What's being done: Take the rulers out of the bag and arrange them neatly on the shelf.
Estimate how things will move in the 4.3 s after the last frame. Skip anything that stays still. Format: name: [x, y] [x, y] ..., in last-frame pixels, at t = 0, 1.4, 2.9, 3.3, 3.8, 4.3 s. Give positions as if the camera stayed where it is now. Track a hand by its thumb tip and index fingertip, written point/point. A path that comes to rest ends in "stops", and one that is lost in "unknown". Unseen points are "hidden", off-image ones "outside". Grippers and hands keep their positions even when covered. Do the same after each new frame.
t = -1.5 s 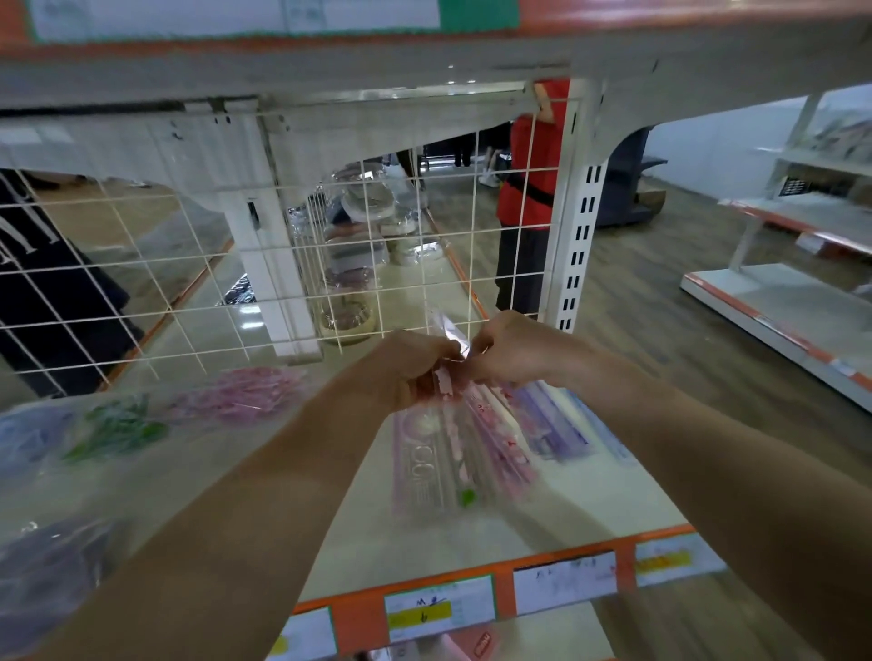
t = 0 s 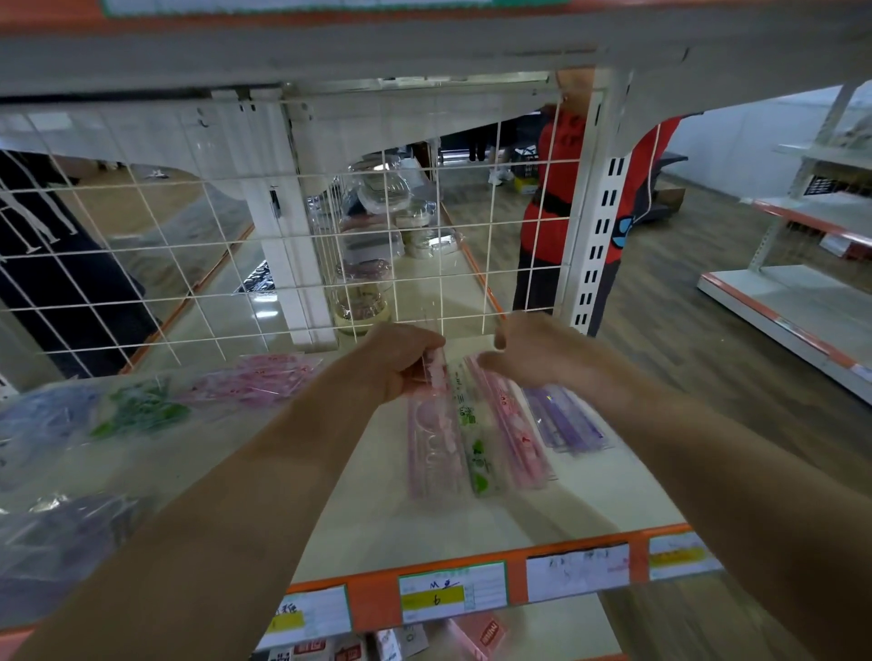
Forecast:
blue straight ruler stack: [583, 370] [583, 370] [583, 370] [583, 370] [615, 406] [621, 399]
pink straight ruler stack: [512, 425] [518, 431] [518, 429] [536, 433] stops
clear pink stencil ruler: [435, 433] [434, 441] [431, 445] [428, 374] stops
left hand: [445, 348]/[445, 349] [454, 359]/[452, 360] [457, 371]/[456, 372] [467, 362]/[475, 361] [613, 323]/[599, 337] [602, 319]/[577, 340]
right hand: [478, 355]/[506, 364] [502, 397]/[500, 385] [491, 394]/[507, 387] [539, 355]/[552, 348] [596, 384]/[634, 390] [616, 389]/[632, 400]

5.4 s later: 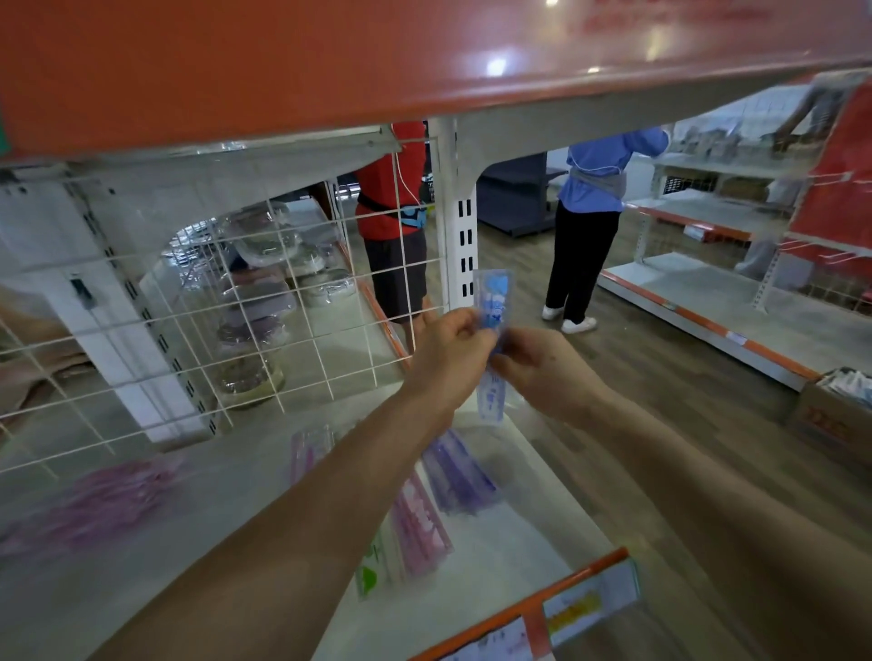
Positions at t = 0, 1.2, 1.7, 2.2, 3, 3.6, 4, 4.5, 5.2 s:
blue straight ruler stack: [492, 346] [505, 428] [506, 450] [519, 479] stops
purple straight ruler stack: [458, 472] [458, 472] [458, 472] [451, 457] [455, 458] [444, 448] [448, 432] [444, 408] [439, 390]
left hand: [511, 328]/[508, 324] [459, 367]/[457, 375] [430, 376]/[426, 381] [428, 345]/[422, 368] [425, 351]/[431, 373] [429, 365]/[424, 382] [432, 358]/[431, 361] [462, 365]/[461, 329] [435, 330]/[441, 325]
right hand: [491, 356]/[484, 358] [478, 409]/[503, 399] [485, 433]/[503, 414] [443, 407]/[463, 391] [426, 438]/[438, 423] [441, 427]/[447, 425] [432, 405]/[436, 401] [442, 390]/[426, 377] [436, 397]/[444, 407]

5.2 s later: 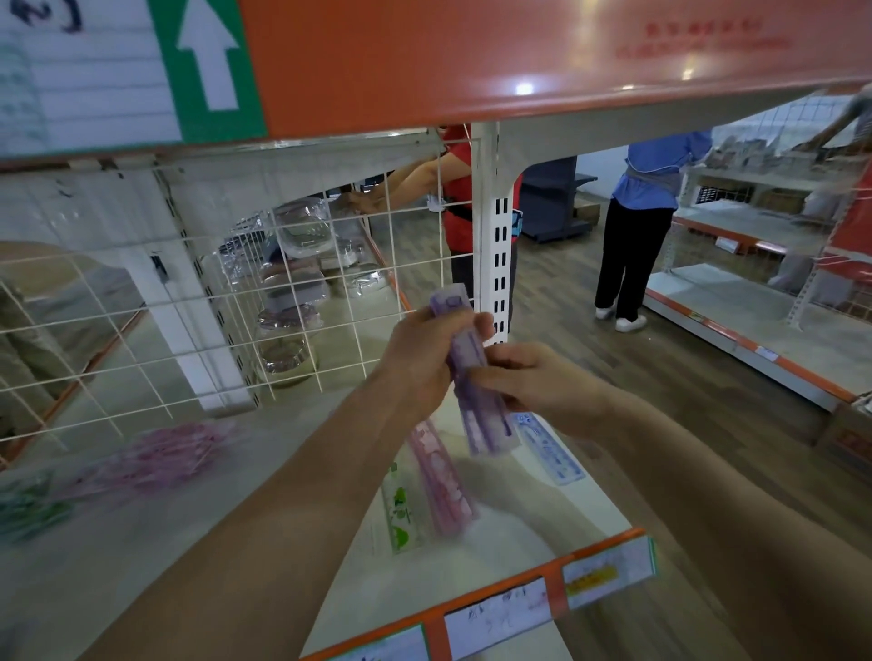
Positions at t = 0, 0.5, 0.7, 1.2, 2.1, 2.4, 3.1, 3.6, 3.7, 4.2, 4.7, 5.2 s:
purple straight ruler stack: [473, 371] [461, 398] [459, 407] [459, 407] [483, 442] [485, 447] [491, 475] stops
pink straight ruler stack: [441, 477] [441, 477] [441, 477] [441, 477] [441, 477] [441, 477] [435, 469] [435, 465] [435, 463] [428, 463] [419, 366] [429, 378]
left hand: [471, 316]/[477, 311] [430, 285]/[442, 326] [420, 284]/[438, 329] [431, 300]/[444, 327] [407, 328]/[406, 340] [413, 334]/[409, 343] [419, 355]/[415, 376] [423, 366]/[420, 386] [415, 364]/[411, 387] [413, 367]/[411, 397] [448, 347]/[452, 331] [454, 328]/[454, 327]
right hand: [469, 378]/[476, 389] [447, 418]/[479, 428] [441, 426]/[459, 432] [439, 422]/[450, 427] [475, 445]/[491, 419] [484, 444]/[504, 426] [429, 459]/[443, 438] [431, 431]/[444, 436] [437, 429]/[449, 434] [415, 443]/[426, 443] [423, 369]/[418, 360] [440, 386]/[433, 381]

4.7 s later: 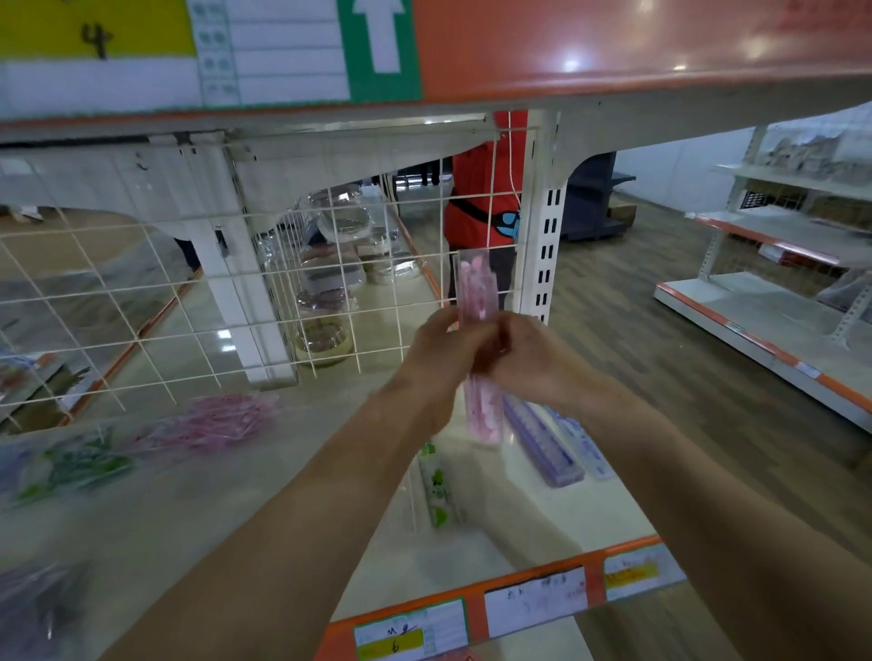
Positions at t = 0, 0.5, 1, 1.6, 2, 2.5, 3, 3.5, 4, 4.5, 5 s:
pink straight ruler stack: [480, 348] [489, 359] [466, 378] [446, 370] [443, 367] [431, 379] [477, 374] [483, 382] [499, 443] [502, 454] [505, 458]
left hand: [496, 334]/[501, 319] [505, 316]/[506, 314] [452, 271]/[458, 294] [397, 249]/[423, 288] [410, 247]/[422, 290] [427, 315]/[416, 329] [462, 305]/[474, 326] [481, 319]/[490, 340] [464, 345]/[461, 380] [482, 354]/[475, 401] [488, 359]/[485, 411]
right hand: [468, 354]/[463, 346] [485, 373]/[477, 368] [458, 398]/[450, 397] [427, 406]/[444, 415] [430, 415]/[445, 431] [474, 468]/[466, 480] [457, 380]/[489, 391] [463, 389]/[477, 382] [479, 440]/[492, 421] [477, 441]/[484, 412] [477, 444]/[487, 424]

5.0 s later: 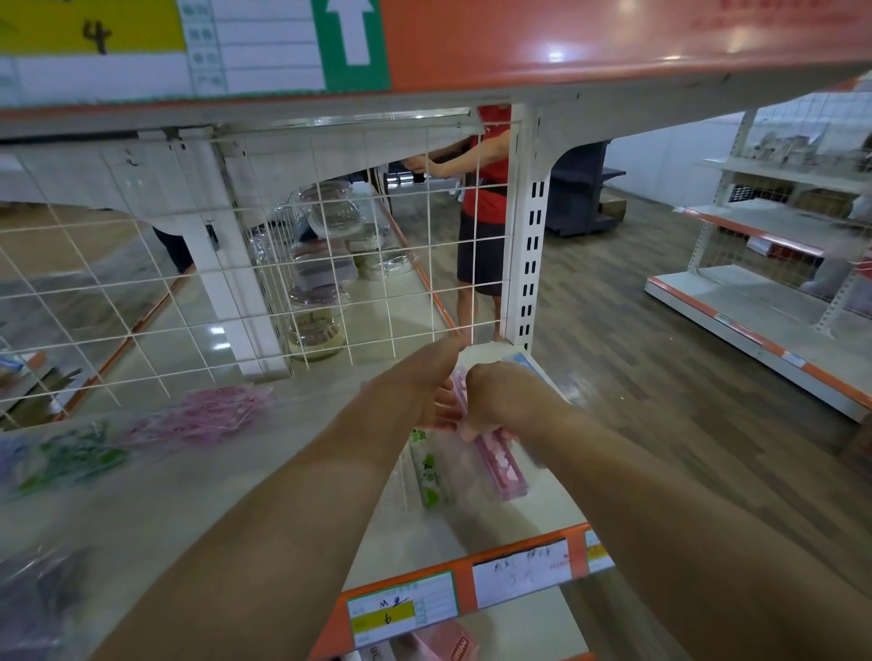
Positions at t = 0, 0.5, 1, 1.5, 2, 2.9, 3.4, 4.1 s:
pink straight ruler stack: [492, 439] [489, 471] stops
green patterned straight ruler: [426, 467] [414, 451] [413, 452] [414, 454] [423, 441] [443, 441] [442, 441] [447, 453]
clear pink stencil ruler: [385, 471] [385, 471] [385, 471] [385, 471] [384, 456] [397, 448] [397, 448] [413, 473]
left hand: [475, 347]/[474, 397] [402, 328]/[399, 376] [399, 339]/[396, 383] [424, 339]/[411, 388] [398, 421]/[393, 412] [419, 455]/[407, 412] [420, 456]/[406, 412] [436, 405]/[425, 364]
right hand: [466, 429]/[475, 410] [420, 415]/[432, 407] [421, 438]/[427, 419] [436, 427]/[438, 429] [424, 451]/[437, 437] [457, 448]/[433, 433] [437, 469]/[442, 457] [489, 383]/[480, 394]

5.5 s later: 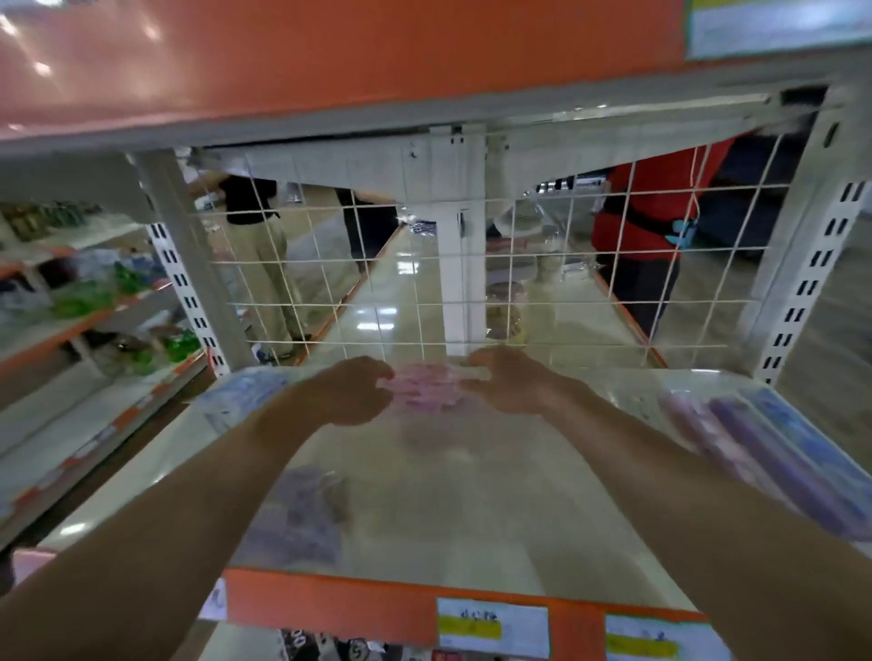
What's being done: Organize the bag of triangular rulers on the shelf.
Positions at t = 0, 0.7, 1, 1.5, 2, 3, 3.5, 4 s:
bunch of pink triangular rulers: [426, 387] [418, 391] [403, 397] [426, 398] [443, 375] [461, 364] [481, 378] [480, 384]
left hand: [390, 384]/[392, 364] [407, 460]/[400, 443] [368, 452]/[367, 443] [388, 433]/[377, 380] [350, 375]/[352, 369] [333, 355]/[330, 358] [397, 370]/[376, 368] [409, 366]/[408, 359]
right hand: [458, 384]/[466, 364] [422, 395]/[444, 384] [410, 404]/[436, 406] [420, 414]/[439, 408] [445, 380]/[448, 384] [458, 365]/[457, 373] [471, 387]/[479, 391] [473, 393]/[485, 386]

